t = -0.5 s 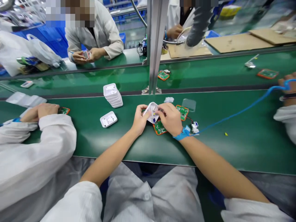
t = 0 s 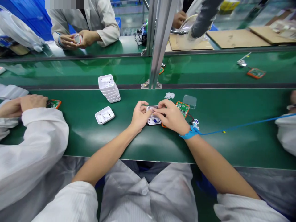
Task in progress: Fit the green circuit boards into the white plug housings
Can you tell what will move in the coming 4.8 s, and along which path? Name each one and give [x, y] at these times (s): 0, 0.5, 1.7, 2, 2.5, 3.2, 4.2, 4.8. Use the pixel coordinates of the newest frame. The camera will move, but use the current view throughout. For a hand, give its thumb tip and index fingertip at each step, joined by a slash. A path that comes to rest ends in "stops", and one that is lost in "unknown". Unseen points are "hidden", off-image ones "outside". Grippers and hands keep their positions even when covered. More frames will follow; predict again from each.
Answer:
green circuit board in orange frame: [164, 125] hidden [165, 105] [162, 95] [157, 81] [152, 68] [132, 72] [132, 72]
green circuit board in orange frame: [183, 109] [183, 109] [183, 109] [183, 109] [183, 109] [183, 109] [175, 122] [168, 136]
white plug housing: [154, 115] [154, 114] [153, 110] [154, 111] [156, 111] [168, 67] [141, 73] [141, 73]
left hand: [157, 109]/[149, 106] [159, 125]/[155, 106] [155, 122]/[152, 102] [155, 123]/[155, 103] [154, 118]/[159, 104] [156, 117]/[156, 107] [165, 134]/[162, 122] [158, 125]/[156, 122]
right hand: [155, 113]/[152, 112] [155, 113]/[156, 116] [156, 113]/[155, 114] [158, 112]/[159, 114] [155, 114]/[156, 107] [161, 73]/[164, 74] [174, 121]/[180, 116] [158, 118]/[154, 111]

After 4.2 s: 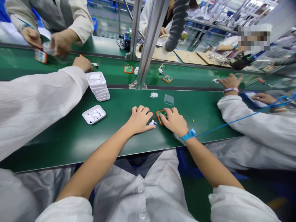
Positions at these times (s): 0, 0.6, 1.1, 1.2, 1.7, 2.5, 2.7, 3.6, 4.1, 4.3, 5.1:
green circuit board in orange frame: [161, 117] [158, 128] [157, 122] [156, 123] [153, 122] [150, 120] [149, 120] [149, 120] [148, 121] [151, 126] [159, 120]
white plug housing: [96, 79] [96, 79] [96, 79] [96, 79] [96, 79] [96, 79] [96, 79] [96, 79] [96, 79] [96, 79] [145, 110]
left hand: [155, 127]/[152, 117] [148, 120]/[146, 117] [148, 115]/[148, 112] [146, 113]/[148, 112] [146, 111]/[145, 110] [151, 108]/[147, 105] [150, 109]/[148, 107] [148, 106]/[149, 110] [147, 107]/[146, 107] [124, 91]/[119, 80] [144, 97]/[137, 105]
right hand: [161, 115]/[164, 112] [147, 114]/[143, 108] [153, 104]/[152, 98] [153, 106]/[153, 98] [155, 103]/[151, 97] [153, 104]/[151, 105] [152, 103]/[152, 105] [151, 105]/[152, 107] [152, 107]/[151, 109] [150, 111]/[150, 112] [150, 109]/[148, 105]

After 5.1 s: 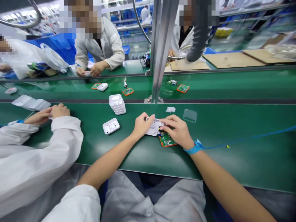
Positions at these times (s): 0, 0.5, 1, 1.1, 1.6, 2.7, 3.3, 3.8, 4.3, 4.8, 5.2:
green circuit board in orange frame: [168, 139] [160, 137] [169, 130] [171, 129] [178, 124] [165, 119] [160, 103] [155, 81] [128, 87] stops
green circuit board in orange frame: hidden hidden hidden hidden [219, 92] [219, 92] [219, 92] [219, 92] [202, 85] [172, 86] [144, 137]
white plug housing: [154, 126] [152, 130] [155, 127] [155, 127] [158, 126] [157, 124] [158, 128] [166, 76] [136, 87] stops
left hand: [154, 113]/[147, 120] [152, 119]/[154, 124] [154, 123]/[157, 123] [156, 126]/[157, 122] [159, 142]/[159, 124] [154, 136]/[158, 120] [152, 139]/[162, 123] [155, 136]/[159, 126] [154, 132]/[157, 127] [150, 123]/[155, 117] [150, 119]/[150, 116]
right hand: [160, 125]/[157, 120] [158, 124]/[155, 126] [157, 128]/[154, 127] [157, 131]/[155, 126] [158, 128]/[159, 132] [162, 129]/[161, 129] [158, 134]/[158, 122] [169, 86]/[170, 88] [200, 89]/[209, 87] [173, 93]/[188, 82] [150, 141]/[159, 126]

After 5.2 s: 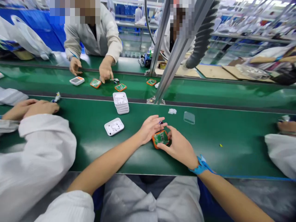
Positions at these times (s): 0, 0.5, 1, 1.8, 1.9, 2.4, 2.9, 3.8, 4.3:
green circuit board in orange frame: [160, 139] [161, 136] [168, 133] [167, 136] [167, 136] [174, 137] [183, 144] [210, 144] [182, 135]
white plug housing: [120, 99] [120, 99] [120, 99] [120, 99] [120, 99] [120, 99] [120, 99] [151, 99] [162, 127]
left hand: [161, 120]/[159, 117] [164, 122]/[163, 118] [162, 125]/[161, 119] [165, 129]/[164, 124] [164, 129]/[164, 124] [164, 127]/[161, 121] [153, 120]/[152, 110] [155, 102]/[148, 92] [160, 116]/[159, 123]
right hand: [158, 142]/[166, 127] [166, 117]/[164, 117] [166, 122]/[165, 124] [163, 124]/[163, 127] [163, 125]/[163, 128] [165, 123]/[163, 126] [162, 126]/[161, 130] [171, 126]/[170, 125] [166, 124]/[164, 124]

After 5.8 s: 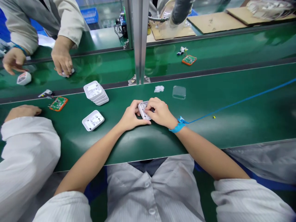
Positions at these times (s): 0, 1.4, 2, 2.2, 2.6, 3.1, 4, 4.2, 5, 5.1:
green circuit board in orange frame: hidden [158, 115] [152, 107] [147, 111] [147, 109] [171, 46] [166, 66] stops
white plug housing: [145, 110] [148, 109] [144, 109] [144, 112] [144, 111] [153, 65] [155, 55] stops
left hand: [151, 124]/[144, 104] [148, 122]/[148, 100] [148, 122]/[148, 99] [149, 124]/[149, 101] [148, 122]/[149, 100] [148, 118]/[147, 104] [144, 111]/[143, 105] unknown
right hand: [148, 110]/[149, 113] [149, 114]/[148, 105] [161, 115]/[158, 93] [153, 114]/[149, 93] [158, 116]/[148, 97] [161, 52]/[174, 42] [169, 90]/[171, 82] [161, 103]/[169, 96] [153, 107]/[174, 85] [160, 109]/[183, 89]

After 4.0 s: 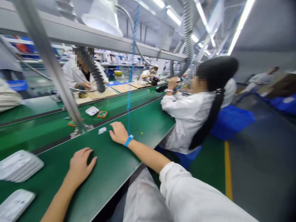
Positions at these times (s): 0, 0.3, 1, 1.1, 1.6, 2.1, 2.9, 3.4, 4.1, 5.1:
right hand: [110, 131]/[110, 125] [107, 142]/[112, 135] [102, 148]/[113, 126] [108, 147]/[119, 127] [112, 142]/[115, 128] [119, 145]/[119, 134] [94, 137]/[96, 131] [64, 148]/[76, 150] [65, 150]/[78, 150] [74, 144]/[75, 136]

